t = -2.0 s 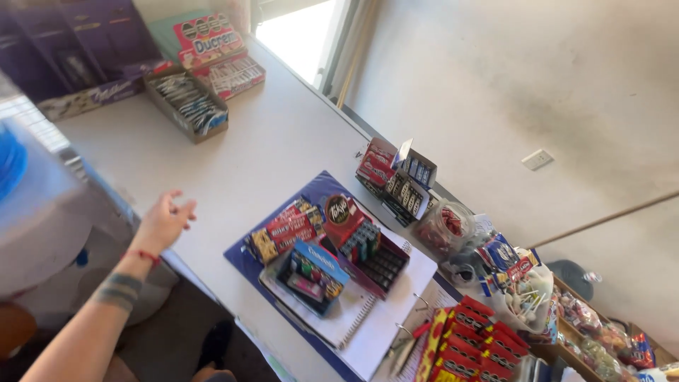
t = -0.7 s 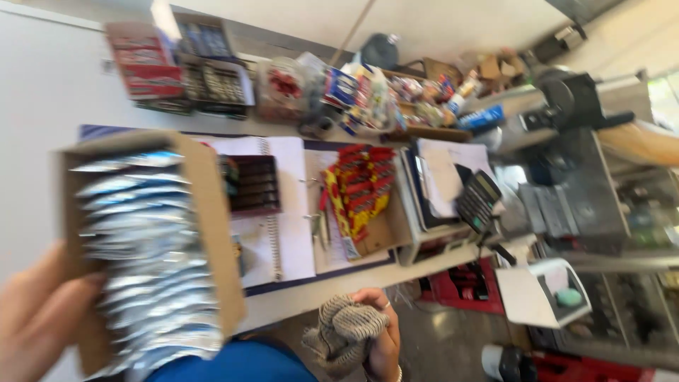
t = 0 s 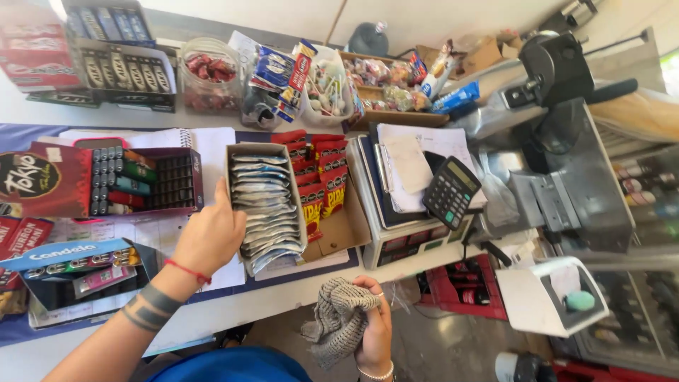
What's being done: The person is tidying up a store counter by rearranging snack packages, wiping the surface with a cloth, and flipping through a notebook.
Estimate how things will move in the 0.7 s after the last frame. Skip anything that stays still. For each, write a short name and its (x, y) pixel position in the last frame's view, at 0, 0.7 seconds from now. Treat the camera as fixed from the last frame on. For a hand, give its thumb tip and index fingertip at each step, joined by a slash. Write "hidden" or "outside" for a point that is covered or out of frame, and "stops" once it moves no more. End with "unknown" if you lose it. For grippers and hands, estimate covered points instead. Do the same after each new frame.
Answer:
cardboard box of silver sachets: (266, 208) (263, 182)
grey knitted cloth: (339, 320) (267, 175)
left hand: (239, 214)/(222, 190) (248, 215)/(230, 179)
right hand: (366, 292)/(355, 284) (252, 180)/(254, 139)

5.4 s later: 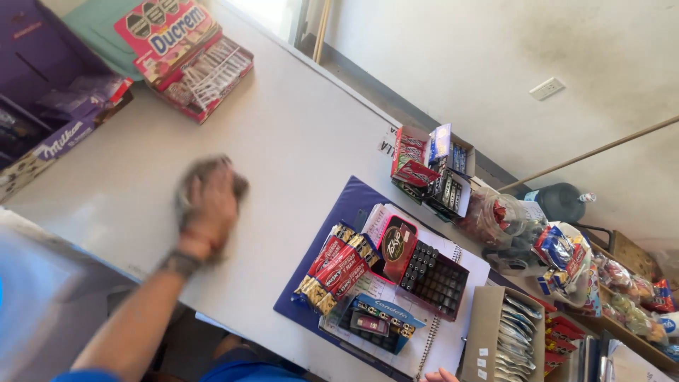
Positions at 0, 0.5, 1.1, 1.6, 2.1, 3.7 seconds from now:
grey knitted cloth: (210, 196) (165, 182) (289, 276) (360, 339) (367, 346) (365, 320)
pink Ducrem display box: (191, 62) (191, 62) (191, 62) (191, 62) (210, 76) (345, 166)
left hand: (229, 201)/(231, 173) (192, 165)/(187, 137) (268, 267)/(286, 236) (213, 131)/(139, 94) (219, 122)/(173, 88) (295, 253)/(310, 220)

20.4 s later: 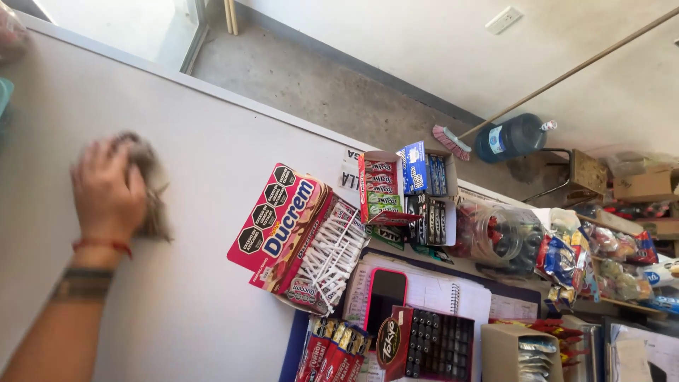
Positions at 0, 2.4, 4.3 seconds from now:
grey knitted cloth: (138, 183) outside hidden
pink Ducrem display box: (302, 242) (302, 242) (28, 168)
left hand: (134, 172)/(130, 148) outside outside/(10, 202)

